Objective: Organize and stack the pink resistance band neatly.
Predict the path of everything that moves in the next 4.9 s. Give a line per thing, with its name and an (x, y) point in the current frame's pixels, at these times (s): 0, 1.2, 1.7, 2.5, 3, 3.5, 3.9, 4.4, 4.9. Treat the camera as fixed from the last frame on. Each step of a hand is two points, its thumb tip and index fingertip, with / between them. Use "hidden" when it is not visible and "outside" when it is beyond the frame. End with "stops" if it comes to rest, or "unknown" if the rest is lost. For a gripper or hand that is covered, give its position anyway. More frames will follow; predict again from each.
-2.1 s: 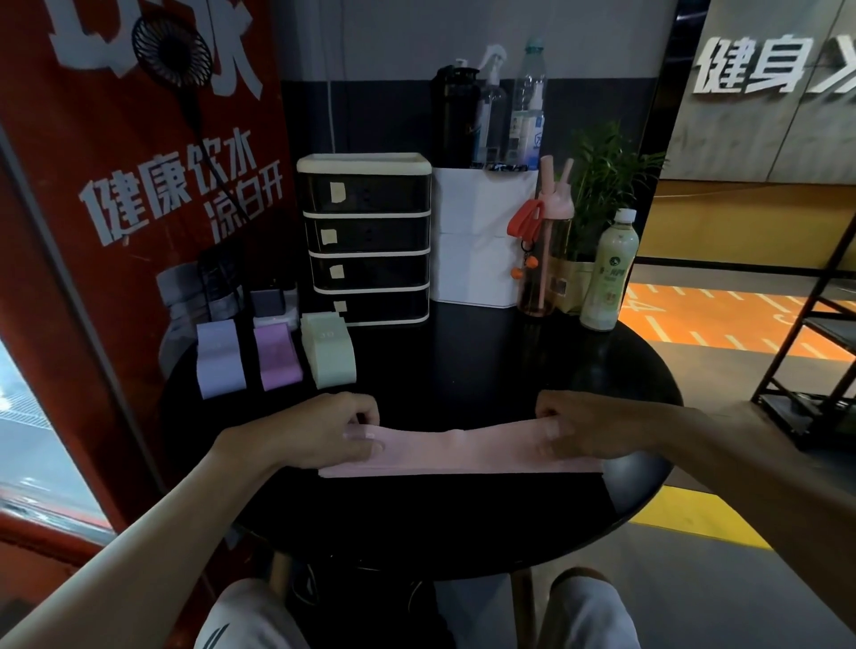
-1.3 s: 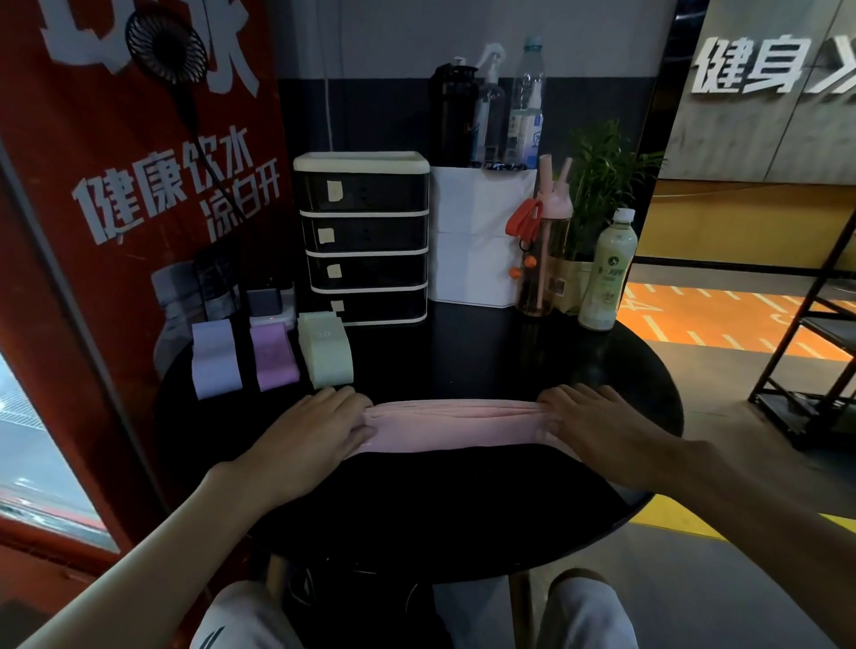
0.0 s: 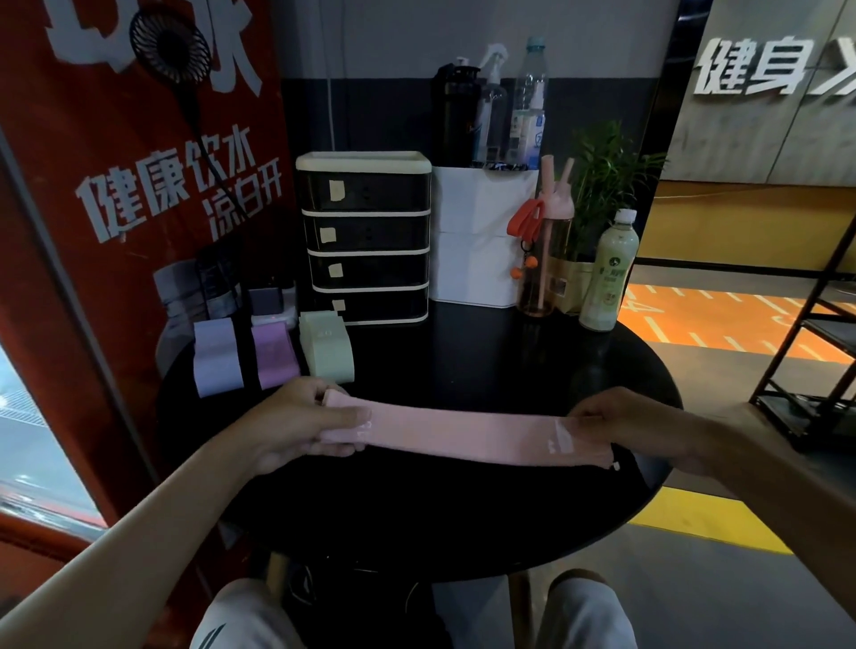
pink resistance bands: (465, 435) (500, 363) (504, 346) (483, 295) (493, 408) (481, 422) (479, 431) (482, 438) (483, 438)
left hand: (369, 416)/(361, 414) (477, 231)/(451, 175) (484, 306)/(493, 304) (466, 327)/(478, 340) (456, 399)/(451, 390) (461, 411)/(450, 372) (442, 402)/(452, 381) (473, 412)/(457, 385) (474, 414)/(441, 395)
right hand: (563, 426)/(562, 442) (500, 261)/(492, 255) (510, 201)/(505, 208) (506, 221)/(509, 240) (505, 336)/(494, 345) (485, 375)/(470, 374) (476, 392)/(474, 397) (476, 410)/(469, 407) (472, 407)/(463, 384)

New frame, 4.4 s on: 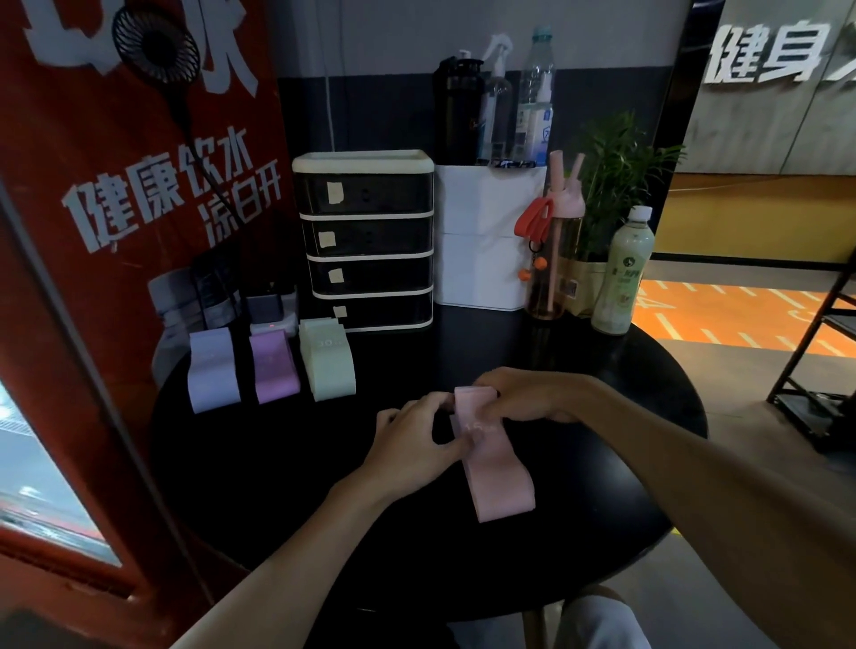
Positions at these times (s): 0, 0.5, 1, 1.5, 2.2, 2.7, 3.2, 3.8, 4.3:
pink resistance bands: (491, 455) (493, 456) (499, 408) (511, 446) (515, 450) (520, 452) (504, 423) (424, 377) (389, 347)
left hand: (481, 428)/(463, 398) (482, 430)/(447, 407) (464, 425)/(477, 395) (499, 476)/(502, 426) (495, 463)/(496, 416) (501, 466)/(505, 438) (502, 417)/(505, 399) (413, 326)/(415, 308) (380, 310)/(378, 293)
right hand: (484, 425)/(476, 421) (480, 422)/(469, 398) (532, 411)/(541, 370) (526, 472)/(528, 412) (533, 467)/(536, 428) (549, 468)/(552, 436) (513, 407)/(504, 361) (429, 390)/(421, 378) (392, 363)/(407, 347)

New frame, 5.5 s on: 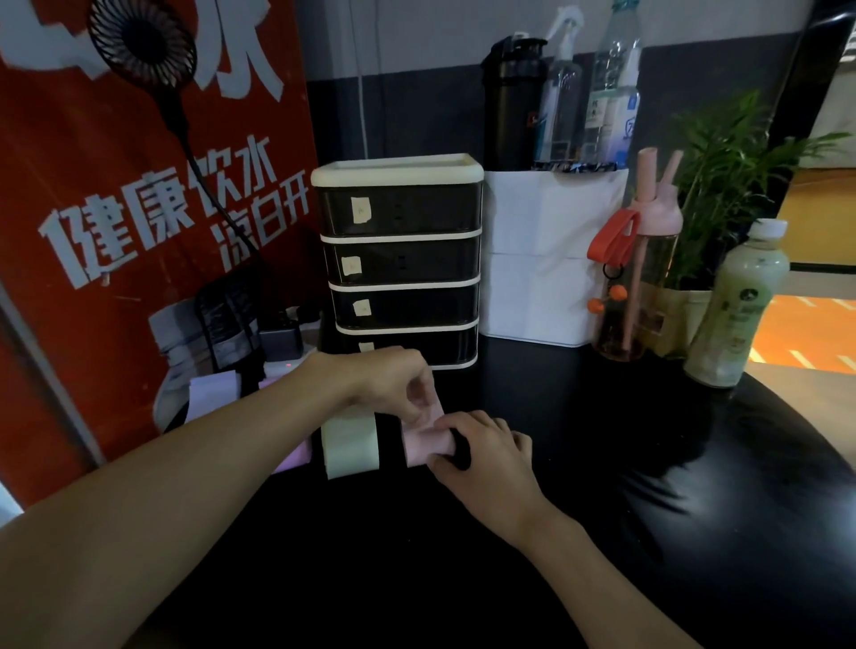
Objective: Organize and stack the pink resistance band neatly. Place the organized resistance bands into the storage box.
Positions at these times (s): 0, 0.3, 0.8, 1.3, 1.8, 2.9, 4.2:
black and white four-drawer storage box: (403, 264) (403, 264) (403, 264) (397, 260) (401, 175) (677, 342) (530, 289)
left hand: (423, 419)/(435, 408) (424, 406)/(434, 395) (374, 265)/(332, 213) (372, 242)/(323, 174) (342, 152)/(268, 16) (624, 318)/(574, 183) (215, 431)/(223, 450)
right hand: (432, 446)/(428, 417) (432, 441)/(435, 403) (439, 257)/(483, 218) (428, 243)/(458, 188) (464, 142)/(518, 55) (796, 342)/outside (296, 408)/(294, 366)

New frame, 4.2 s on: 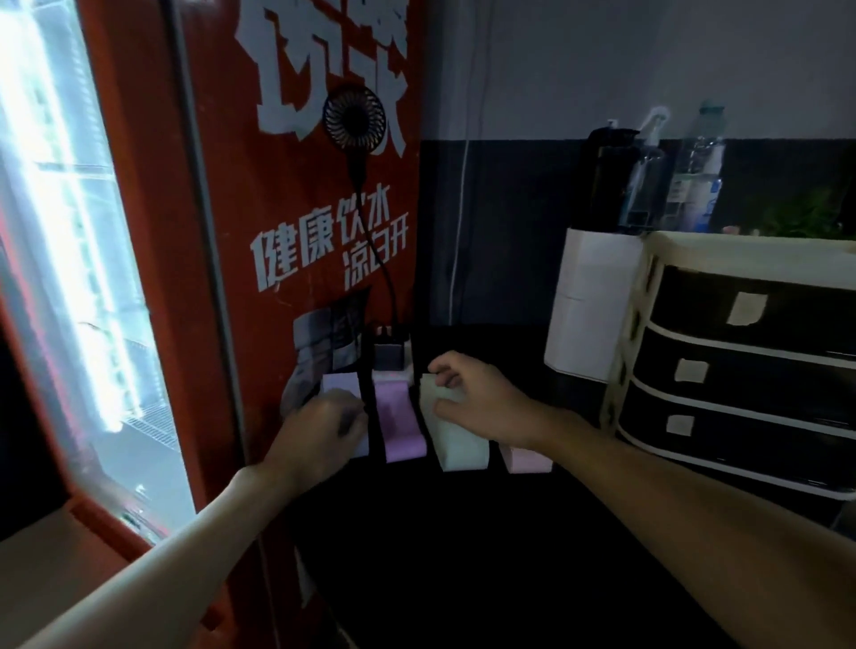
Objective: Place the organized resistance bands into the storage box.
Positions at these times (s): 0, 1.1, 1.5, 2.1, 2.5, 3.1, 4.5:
purple resistance bands: (399, 420) (403, 426) (404, 425) (397, 412) (422, 392) (708, 615) (707, 603)
left hand: (361, 415)/(360, 432) (357, 427)/(365, 409) (354, 425)/(365, 412) (356, 429)/(365, 414) (430, 420)/(408, 370) (667, 600)/(665, 596) (643, 572)/(632, 511)
right hand: (432, 404)/(428, 371) (384, 415)/(378, 377) (384, 414)/(380, 375) (387, 395)/(380, 370) (433, 381)/(422, 350) (737, 635)/(742, 606) (773, 612)/(775, 584)

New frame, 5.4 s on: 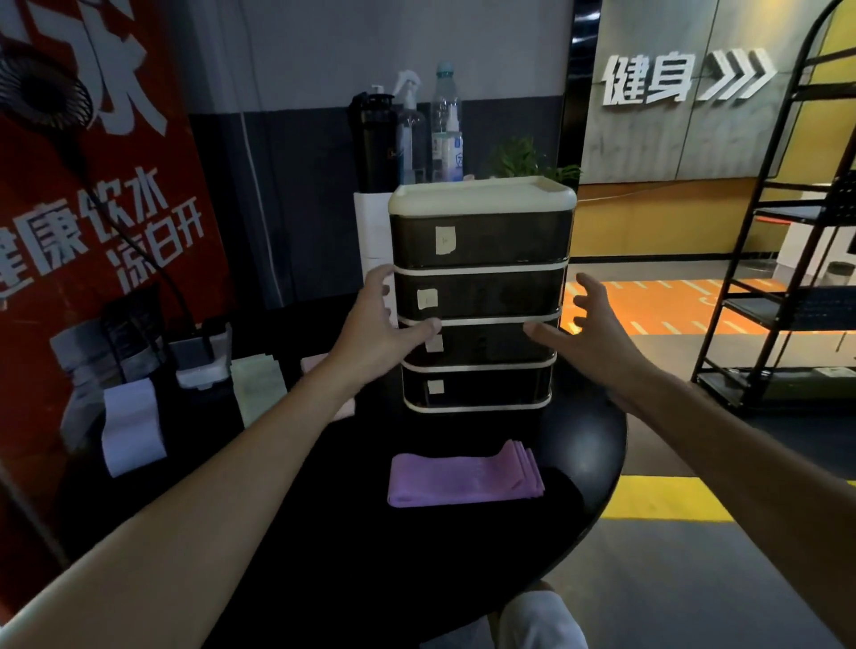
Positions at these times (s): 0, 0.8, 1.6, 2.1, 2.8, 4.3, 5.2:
purple resistance bands: (464, 478) (464, 478) (464, 478) (464, 478) (467, 476) (437, 235) (435, 232)
black and white four-drawer storage box: (480, 297) (436, 294) stops
left hand: (440, 321)/(400, 267) (390, 271)/(361, 236) (385, 287)/(352, 247) (414, 433)/(404, 408) (426, 473)/(419, 471) (397, 239)/(396, 233) (403, 239)/(377, 187)
right hand: (529, 327)/(567, 274) (472, 258)/(493, 234) (506, 286)/(528, 245) (488, 429)/(504, 395) (502, 474)/(504, 461) (481, 232)/(480, 225) (478, 247)/(494, 191)

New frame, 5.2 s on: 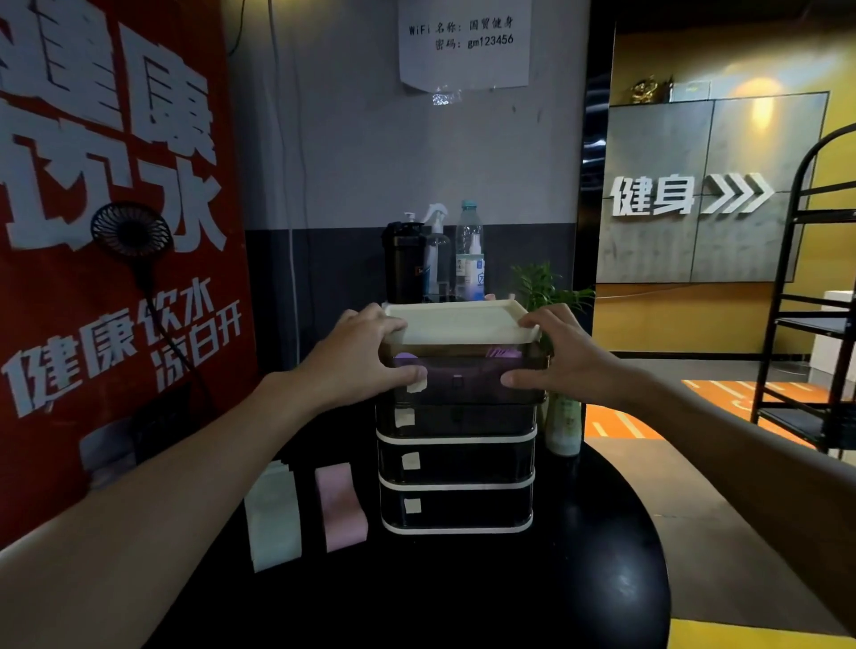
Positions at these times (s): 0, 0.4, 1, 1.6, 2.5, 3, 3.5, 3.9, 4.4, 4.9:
pink resistance bands: (340, 506) (340, 506) (340, 506) (340, 506) (341, 505) (337, 494) (358, 512) (466, 610) (466, 621) (469, 624)
left hand: (427, 368)/(405, 316) (428, 357)/(405, 329) (402, 366)/(391, 324) (320, 462)/(314, 457) (343, 495)/(327, 479) (337, 477)/(330, 461) (343, 494)/(342, 467) (433, 619)/(434, 572) (430, 625)/(425, 605) (420, 608)/(402, 565)
right hand: (500, 378)/(515, 322) (495, 369)/(516, 324) (492, 366)/(514, 318) (341, 547)/(347, 505) (332, 551)/(336, 511) (338, 549)/(338, 524) (369, 550)/(377, 533) (496, 626)/(502, 599) (495, 629)/(497, 598) (516, 599)/(516, 584)

